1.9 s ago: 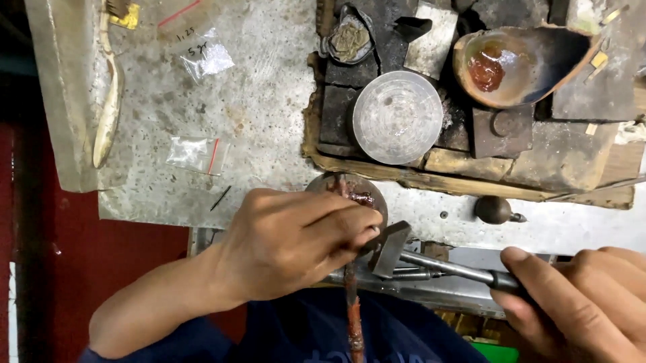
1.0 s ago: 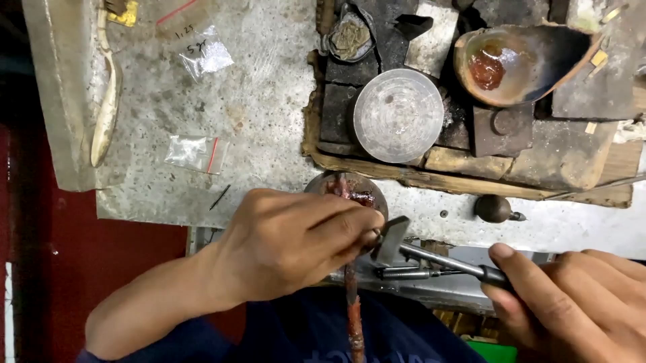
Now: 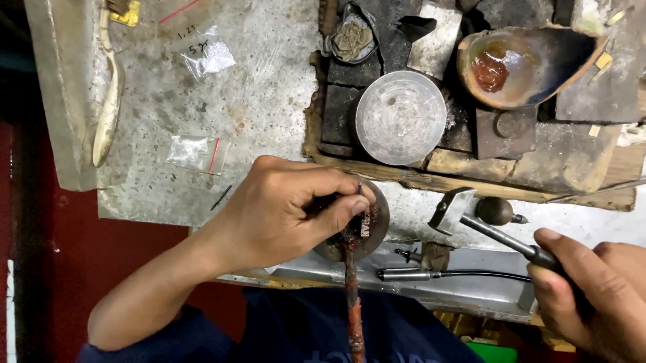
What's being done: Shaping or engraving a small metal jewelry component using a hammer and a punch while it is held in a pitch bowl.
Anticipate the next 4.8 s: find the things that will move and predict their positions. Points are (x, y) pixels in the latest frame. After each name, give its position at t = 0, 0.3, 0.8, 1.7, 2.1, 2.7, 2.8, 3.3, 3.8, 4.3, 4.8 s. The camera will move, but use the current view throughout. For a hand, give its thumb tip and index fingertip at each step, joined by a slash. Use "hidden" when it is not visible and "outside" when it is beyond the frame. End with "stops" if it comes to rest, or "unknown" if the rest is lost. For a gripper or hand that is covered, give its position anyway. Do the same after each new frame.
small steel hammer with black handle: (510, 242) (487, 194) (460, 167) (461, 242) (453, 261) (505, 257) (518, 251) (527, 238) (515, 222) (447, 183) (467, 254)
thin steel punch: (360, 189) (359, 186) (363, 187) (372, 219) (371, 236) (356, 195) (356, 193) (356, 189) (361, 189) (363, 192) (377, 230)
left hand: (363, 205)/(364, 201) (364, 199)/(360, 211) (363, 204)/(367, 209) (367, 229)/(366, 220) (371, 236)/(368, 227) (356, 211)/(364, 204) (358, 210)/(362, 205) (359, 204)/(358, 205) (360, 205)/(362, 207) (364, 208)/(367, 198) (368, 227)/(367, 226)
right hand: (544, 275)/(545, 227) (531, 230)/(523, 191) (512, 201)/(506, 163) (502, 273)/(498, 220) (490, 285)/(497, 245) (544, 291)/(539, 241) (557, 290)/(553, 238) (558, 275)/(554, 236) (547, 262)/(535, 221) (499, 206)/(474, 174) (504, 282)/(501, 231)

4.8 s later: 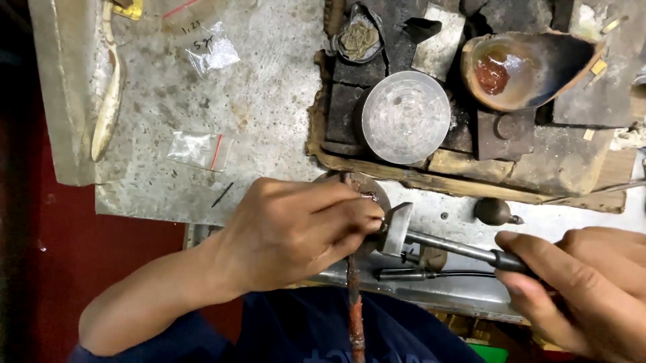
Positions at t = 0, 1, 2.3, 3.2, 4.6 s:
small steel hammer with black handle: (469, 251) (456, 264) (425, 207) (489, 239) (435, 185)
thin steel punch: (383, 226) (378, 234) hidden hidden (339, 195)
round pitch holder with red-stained stick and jewelry piece: (353, 209) (353, 209) (336, 224) (317, 217) (317, 217)
left hand: (373, 223)/(373, 222) (377, 223)/(375, 224) (250, 258)/(253, 248) (323, 217)/(333, 209) (335, 204)/(309, 226)
right hand: (506, 279)/(503, 229) (488, 288)/(497, 250) (395, 241)/(425, 243) (427, 246)/(452, 258) (471, 206)/(465, 193)

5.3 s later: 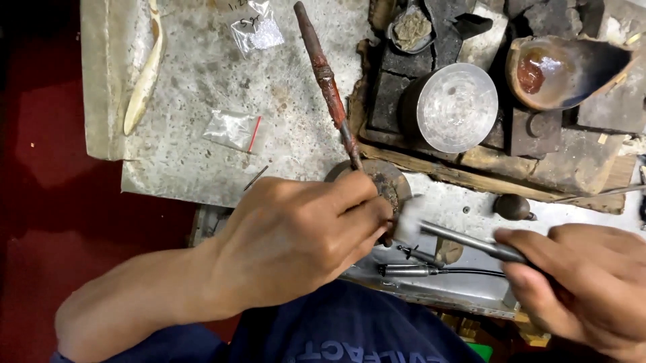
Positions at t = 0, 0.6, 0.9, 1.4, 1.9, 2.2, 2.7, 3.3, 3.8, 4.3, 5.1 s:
small steel hammer with black handle: (474, 244) (544, 226) (541, 198) (528, 202) (497, 194) (450, 171) (460, 241) (467, 258) (542, 217) (523, 212) (481, 268)
thin steel punch: (375, 188) (359, 196) (358, 194) (362, 189) (362, 184) (365, 182) (373, 216) (377, 231) (333, 211) (333, 212) (331, 223)
left hand: (381, 224)/(373, 218) (356, 204)/(370, 186) (358, 202)/(369, 193) (362, 196)/(372, 193) (367, 195)/(368, 197) (370, 197)/(374, 192) (367, 219)/(368, 214) (372, 225)/(378, 220) (331, 216)/(341, 203) (331, 216)/(340, 204) (331, 227)/(342, 214)
right hand: (513, 273)/(497, 229) (590, 248)/(549, 231) (564, 228)/(549, 210) (551, 228)/(540, 210) (531, 226)/(494, 214) (505, 201)/(489, 176) (509, 280)/(503, 220) (502, 289)/(504, 243) (572, 251)/(549, 233) (548, 241)/(529, 233) (523, 308)/(539, 244)

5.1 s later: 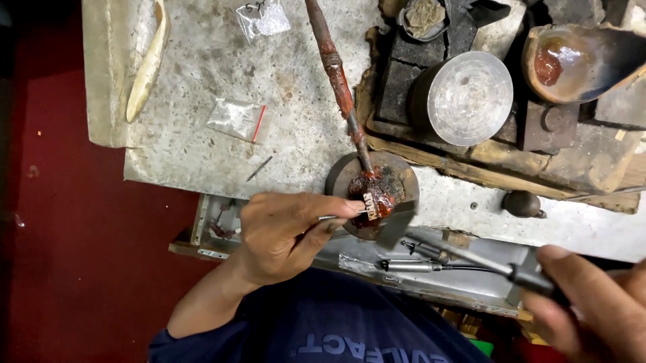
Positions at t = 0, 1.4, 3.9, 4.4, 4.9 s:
small steel hammer with black handle: (490, 265) (438, 267) (578, 224) (577, 233) (499, 286)
left hand: (338, 220)/(350, 207) (355, 226)/(363, 209) unknown
right hand: (533, 306)/(552, 242) (478, 296)/(495, 250) (546, 221)/(518, 227) (552, 229)/(533, 230) (403, 299)/(438, 292)

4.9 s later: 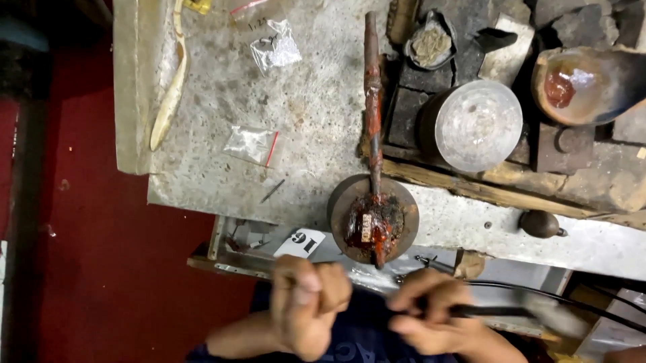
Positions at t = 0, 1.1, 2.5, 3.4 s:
small steel hammer with black handle: (500, 312) (490, 301) (536, 239) (452, 157)
thin steel punch: hidden (328, 283) (358, 204) (358, 202)
left hand: (305, 293)/(314, 293) (349, 289)/(355, 272) (364, 223)/(365, 209) (357, 220)/(368, 204)
right hand: (402, 322)/(437, 316) (402, 302)/(447, 304) (537, 274)/(523, 266) (514, 179)/(496, 157)

